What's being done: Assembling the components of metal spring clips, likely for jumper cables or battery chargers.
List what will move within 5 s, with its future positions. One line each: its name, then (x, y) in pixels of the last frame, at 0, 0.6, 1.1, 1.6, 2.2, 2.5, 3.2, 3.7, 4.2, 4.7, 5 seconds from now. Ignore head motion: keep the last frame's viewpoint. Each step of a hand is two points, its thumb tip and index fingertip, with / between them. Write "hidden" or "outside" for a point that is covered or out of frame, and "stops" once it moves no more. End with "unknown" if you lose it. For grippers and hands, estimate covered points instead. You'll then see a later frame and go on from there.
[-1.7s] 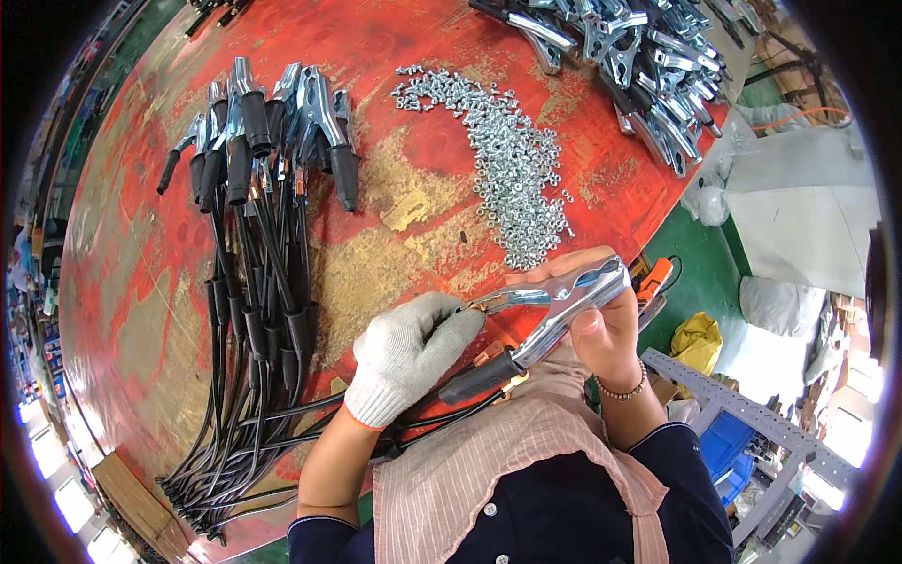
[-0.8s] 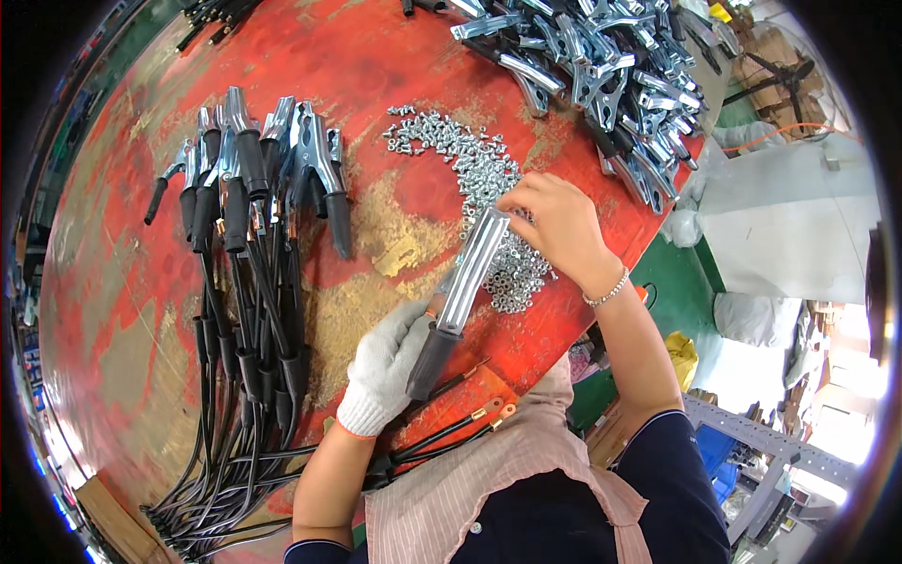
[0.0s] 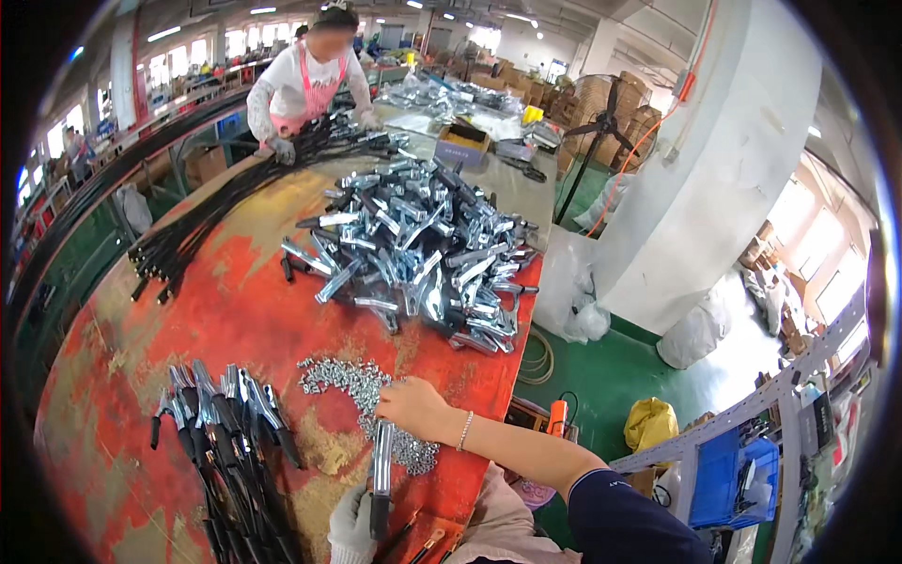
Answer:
silver spring clamp with black grip: (382, 472) (393, 480) (417, 480) (358, 467) (395, 468) (403, 464) (407, 466) (409, 467) (413, 467) (283, 406) (256, 410)
left hand: (371, 496)/(380, 497) (368, 500)/(377, 499) (383, 506)/(379, 491) (360, 493)/(367, 480) (376, 501)/(382, 487) (380, 500)/(381, 483) (381, 501)/(381, 484) (381, 502)/(383, 486) (384, 504)/(384, 487) (284, 459)/(256, 435) (279, 483)/(256, 450)
right hand: (389, 417)/(387, 417) (382, 475)/(370, 472) (411, 475)/(399, 472) (440, 474)/(435, 467) (426, 481)/(422, 473) (396, 486)/(386, 477) (387, 496)/(383, 480) (408, 500)/(389, 486) (408, 504)/(393, 488) (405, 491)/(411, 485) (442, 432)/(440, 419)

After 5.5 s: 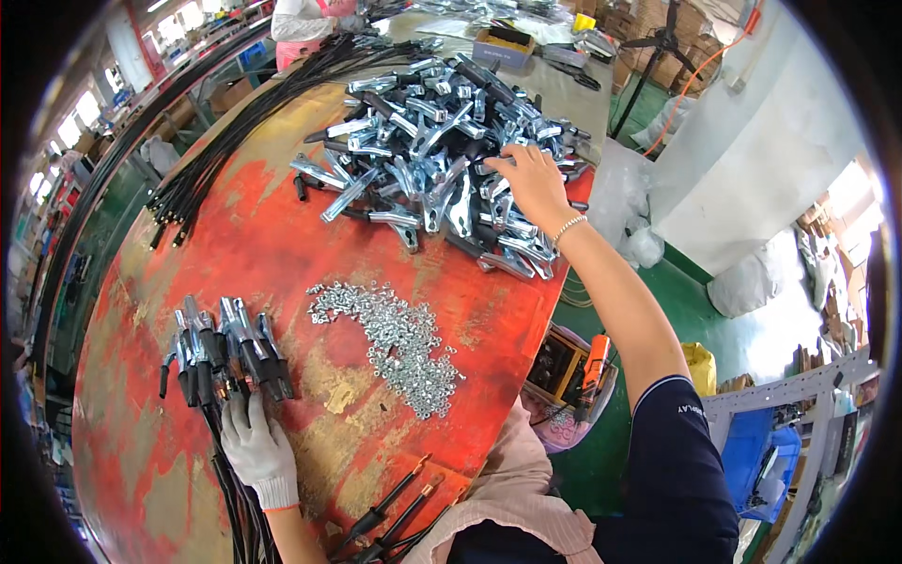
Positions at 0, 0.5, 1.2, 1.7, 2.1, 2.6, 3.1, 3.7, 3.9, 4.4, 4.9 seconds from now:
silver spring clamp with black grip: hidden hidden (472, 390) (455, 403) (456, 426) (456, 434) (372, 397) (439, 414) (453, 415) (457, 416) (378, 409)
black cable with copper lug: (366, 523) (351, 528) (325, 540) (324, 550) (324, 544) (325, 539) (311, 560) (313, 555) (312, 552) (321, 535) (316, 557)
left hand: (269, 422)/(255, 394) (384, 509)/(375, 492) (378, 474)/(369, 470) (395, 453)/(391, 452) (404, 455)/(401, 462) (406, 455)/(401, 451) (366, 430)/(383, 424) (391, 443)/(399, 432) (399, 448)/(403, 436) (391, 448)/(392, 419) (364, 444)/(373, 420)
right hand: (511, 179)/(495, 165) (505, 153)/(493, 138) (492, 333)/(467, 347) (485, 363)/(459, 347) (475, 402)/(446, 374) (474, 410)/(453, 380) (450, 343)/(449, 330) (438, 358)/(433, 352) (419, 417)/(415, 414) (453, 413)/(437, 404) (456, 421)/(455, 414)

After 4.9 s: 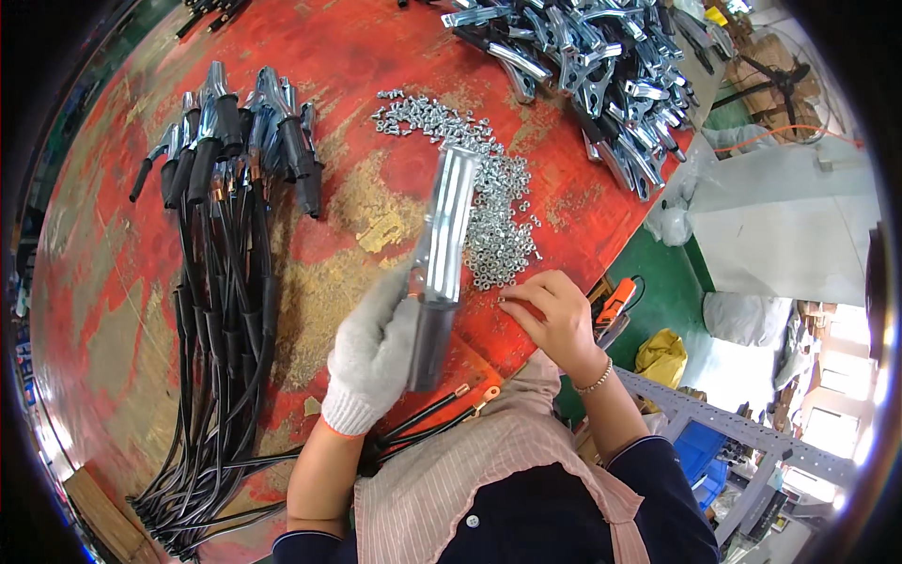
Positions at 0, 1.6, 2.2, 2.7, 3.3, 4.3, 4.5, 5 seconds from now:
silver spring clamp with black grip: (441, 261) (511, 279) (485, 285) (496, 282) (502, 279) (273, 135) (280, 158) (280, 158)
black cable with copper lug: (296, 453) (310, 449) (309, 452) (302, 452) (303, 451) (266, 317) (270, 314) (280, 304)
left hand: (408, 303)/(425, 273) (452, 326)/(459, 299) (439, 321)/(441, 291) (444, 321)/(448, 290) (445, 323)/(445, 290) (260, 214)/(218, 183) (299, 273)/(263, 220) (356, 371)/(347, 335)
right hand: (508, 305)/(512, 297) (461, 309)/(467, 295) (454, 316)/(464, 299) (476, 322)/(476, 304) (474, 329)/(471, 304) (471, 310)/(472, 295) (544, 228)/(540, 208) (627, 91)/(620, 67)

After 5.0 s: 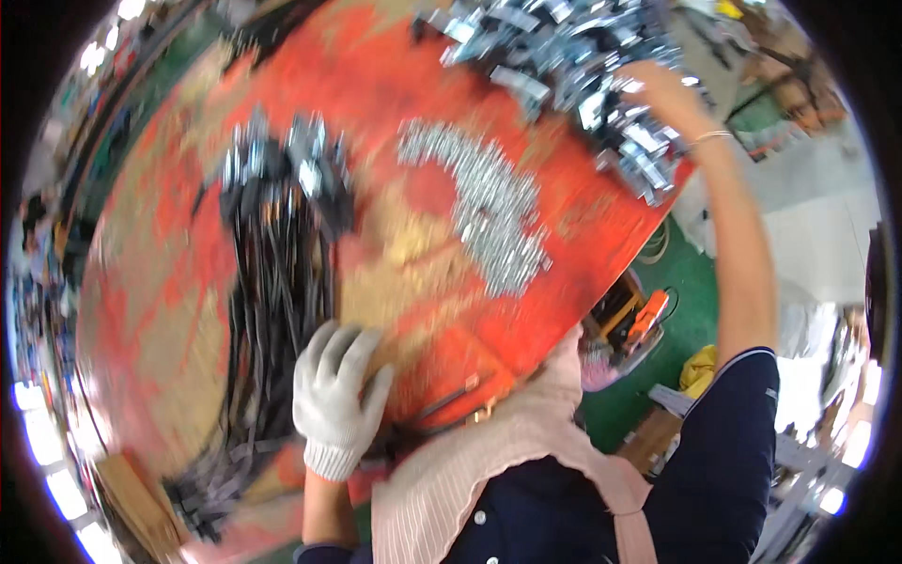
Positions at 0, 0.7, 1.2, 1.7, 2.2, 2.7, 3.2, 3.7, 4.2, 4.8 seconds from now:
silver spring clamp with black grip: hidden (600, 280) (587, 299) (603, 288) (537, 315) (532, 344) (527, 346) (522, 349) (463, 331) (497, 330)
black cable with copper lug: (388, 434) (369, 433) (368, 440) (335, 421) (345, 411) (346, 412) (348, 411) (351, 409) (342, 441) (347, 438)
left hand: (374, 371)/(364, 338) (428, 420)/(428, 402) (424, 438)/(422, 426) (415, 406)/(409, 385) (436, 362)/(437, 345) (448, 364)/(438, 357) (452, 357)/(441, 354) (446, 355)/(444, 341) (445, 353)/(452, 346) (447, 352)/(455, 341)
right hand: (626, 94)/(617, 71) (631, 223)/(606, 225) (619, 249)/(576, 233) (632, 274)/(596, 240) (570, 297)/(551, 264) (542, 353)/(544, 291) (539, 344)/(543, 293) (540, 348)/(538, 299) (537, 231)/(533, 216) (515, 192)/(517, 187)

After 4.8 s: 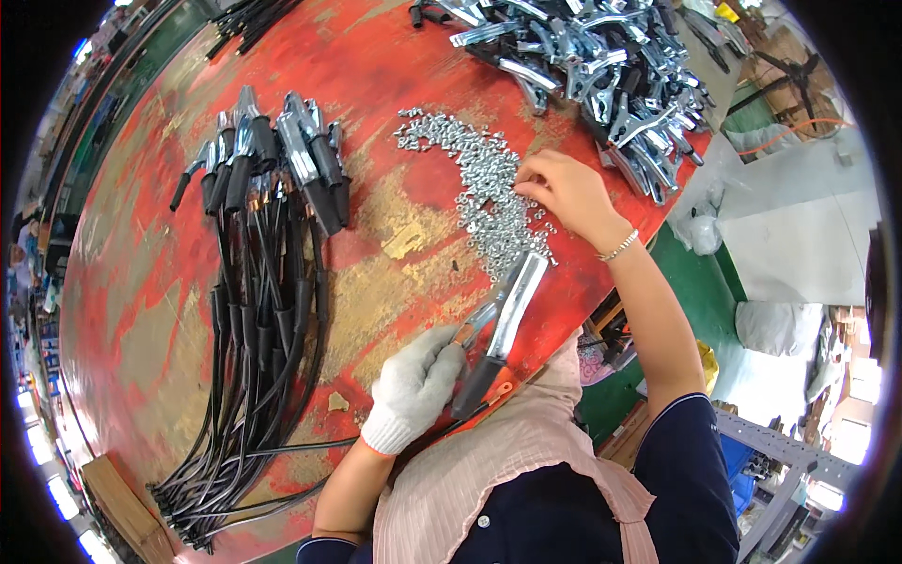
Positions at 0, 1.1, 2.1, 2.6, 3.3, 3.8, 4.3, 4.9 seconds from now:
silver spring clamp with black grip: (505, 327) (516, 318) (492, 292) (465, 295) (441, 285) (480, 286) (497, 286) (497, 286)
black cable with copper lug: (350, 441) (350, 431) (340, 445) (322, 448) (328, 447) (332, 447) stops
left hand: (453, 349)/(460, 338) (451, 345)/(456, 308) (440, 331)/(441, 304) (429, 329)/(432, 307) (424, 324)/(435, 315) (430, 327)/(437, 306) (438, 327)/(443, 306) (440, 329)/(446, 310)
right hand: (525, 186)/(526, 181) (553, 269)/(549, 255) (451, 316)/(444, 305) (444, 322)/(447, 311) (436, 317)/(436, 301) (443, 319)/(442, 306) (447, 315)/(447, 298) (443, 319)/(442, 304)

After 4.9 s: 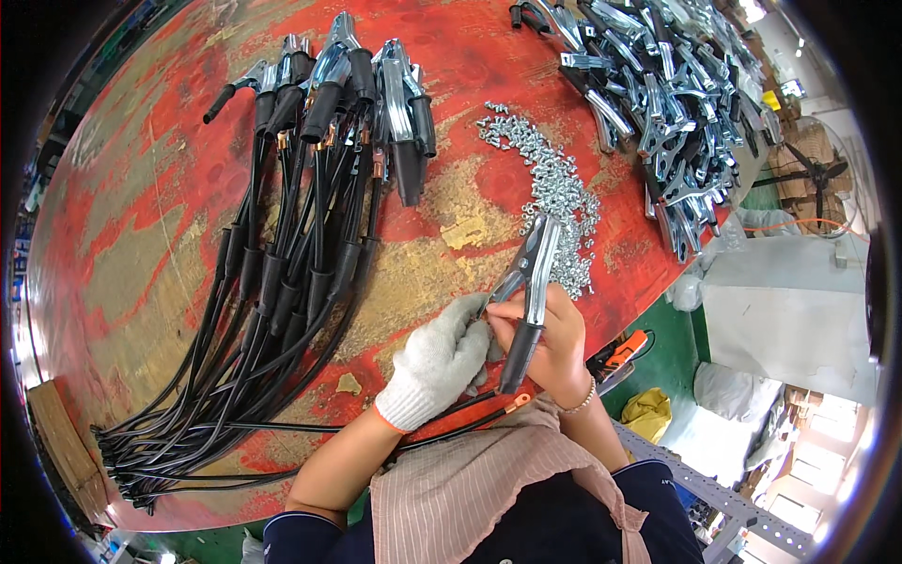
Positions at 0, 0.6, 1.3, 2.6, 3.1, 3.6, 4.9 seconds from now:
silver spring clamp with black grip: (533, 299) (531, 296) (546, 305) (407, 129) stops
silver spring clamp with black grip: hidden hidden hidden hidden (729, 298) (598, 323) (583, 355)
black cable with copper lug: (335, 429) (335, 428) (341, 426) (372, 262) stops
black cable with copper lug: (402, 447) (402, 447) (402, 447) (402, 447) (368, 439) (380, 426) (402, 426)
left hand: (481, 328)/(484, 310) (478, 327)/(485, 308) (482, 331)/(486, 309) (438, 412)/(435, 395) (475, 393)/(473, 381) (492, 346)/(488, 342) (509, 349)/(513, 332)
right hand: (490, 320)/(500, 306) (502, 339)/(501, 313) (505, 340)/(507, 313) (673, 194)/(672, 170) (736, 267)/(726, 250) (643, 301)/(619, 271) (631, 338)/(615, 304)

